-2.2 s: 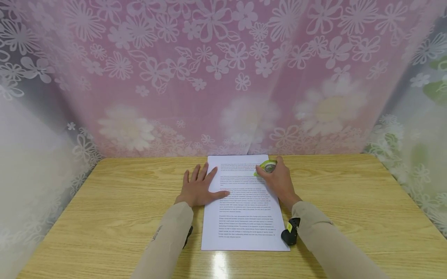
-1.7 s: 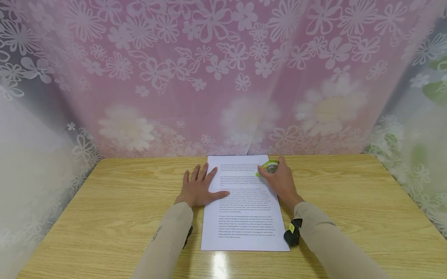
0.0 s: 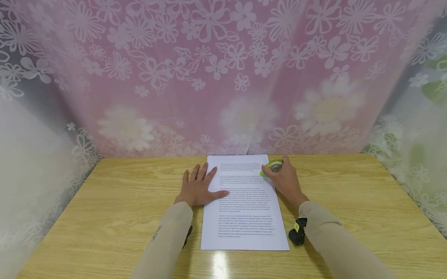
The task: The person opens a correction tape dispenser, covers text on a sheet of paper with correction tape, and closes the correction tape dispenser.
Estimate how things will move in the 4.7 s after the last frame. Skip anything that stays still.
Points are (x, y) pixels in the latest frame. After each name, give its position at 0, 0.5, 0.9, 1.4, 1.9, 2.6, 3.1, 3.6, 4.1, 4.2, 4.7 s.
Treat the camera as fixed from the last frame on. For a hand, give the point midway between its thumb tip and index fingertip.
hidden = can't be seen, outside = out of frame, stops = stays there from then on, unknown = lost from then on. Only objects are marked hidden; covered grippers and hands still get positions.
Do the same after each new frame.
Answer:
green correction tape dispenser: (273, 167) (274, 166) (275, 167) (276, 167) (277, 166) (279, 166) (279, 167) (278, 166) (267, 163) (266, 165) (259, 169)
right hand: (274, 165) (275, 164) (276, 164) (276, 164) (277, 164) (282, 162) (284, 161) (284, 160) (274, 155) (273, 156) (268, 160)

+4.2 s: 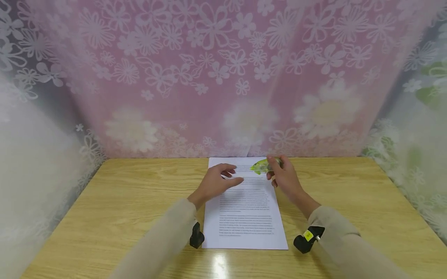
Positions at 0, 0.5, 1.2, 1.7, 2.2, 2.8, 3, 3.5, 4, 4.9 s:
green correction tape dispenser: (265, 166) (259, 170) (262, 172) (261, 175) (261, 175) (260, 176) (258, 176) (256, 178) (253, 177) (222, 168)
left hand: (244, 173) (259, 178) (257, 183) (253, 184) (249, 182) (255, 179) (258, 180) (257, 178) (256, 177) (223, 165)
right hand: (272, 157) (267, 162) (270, 164) (269, 168) (270, 168) (272, 168) (271, 169) (268, 172) (266, 172) (277, 167)

